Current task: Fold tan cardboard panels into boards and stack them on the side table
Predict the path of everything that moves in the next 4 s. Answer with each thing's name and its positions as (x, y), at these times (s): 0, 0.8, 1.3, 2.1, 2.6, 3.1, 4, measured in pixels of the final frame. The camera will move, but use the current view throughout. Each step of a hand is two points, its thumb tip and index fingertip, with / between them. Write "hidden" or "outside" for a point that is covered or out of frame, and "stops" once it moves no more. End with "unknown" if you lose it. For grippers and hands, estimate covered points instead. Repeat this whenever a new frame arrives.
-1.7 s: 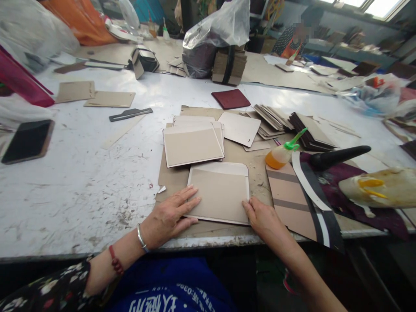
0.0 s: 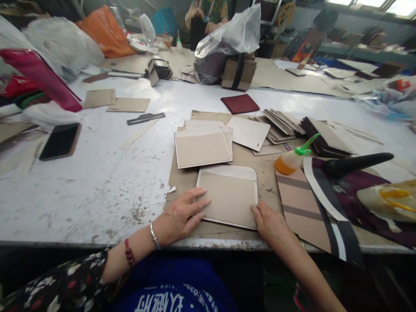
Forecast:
left hand: (201, 214)/(210, 202) (198, 213)/(209, 200) (196, 211)/(209, 200) (197, 213)/(209, 200) (199, 214)/(209, 201) (198, 213)/(209, 202) (191, 205)/(208, 201)
right hand: (254, 208)/(255, 215) (255, 209)/(255, 215) (254, 209)/(255, 215) (255, 207)/(255, 214) (255, 207)/(259, 218) (256, 209)/(257, 216) (240, 186)/(247, 173)

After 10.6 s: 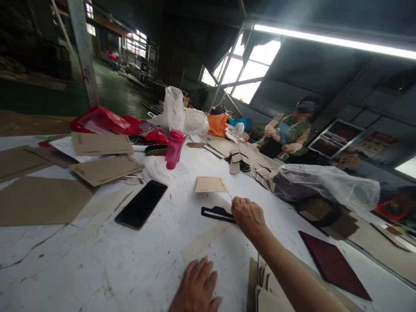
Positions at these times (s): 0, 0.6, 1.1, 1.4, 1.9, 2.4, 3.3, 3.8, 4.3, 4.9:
plain tan cardboard sheet: (230, 198) (235, 223) (308, 243) outside hidden hidden hidden hidden hidden hidden
tan cardboard sheet with markings: (211, 185) (211, 201) (209, 188) (203, 206) (184, 227) stops
left hand: (218, 295)/(217, 275) (215, 217)/(218, 216) (210, 196)/(208, 198) (210, 231)/(206, 238) unknown
right hand: (237, 204)/(236, 207) (247, 237)/(244, 239) (331, 261)/(328, 271) unknown

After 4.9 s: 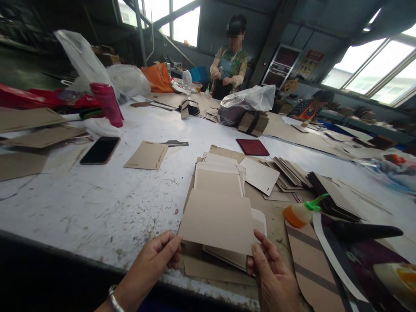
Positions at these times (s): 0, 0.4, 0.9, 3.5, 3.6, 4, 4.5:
plain tan cardboard sheet: (218, 222) (202, 198) (157, 167) (155, 122) (154, 124) (153, 129) (152, 129)
bunch of white-edged tan panels: (219, 181) (219, 181) (219, 181) (219, 181) (219, 181) (215, 170) (224, 168)
left hand: (184, 235)/(180, 253) (159, 214)/(158, 230) (142, 189)/(145, 196) (143, 150)/(147, 150) (147, 153)/(149, 153) (144, 156)/(147, 157) (144, 158)/(146, 157)
right hand: (255, 244)/(256, 233) (244, 224)/(247, 224) (222, 257)/(226, 240) unknown

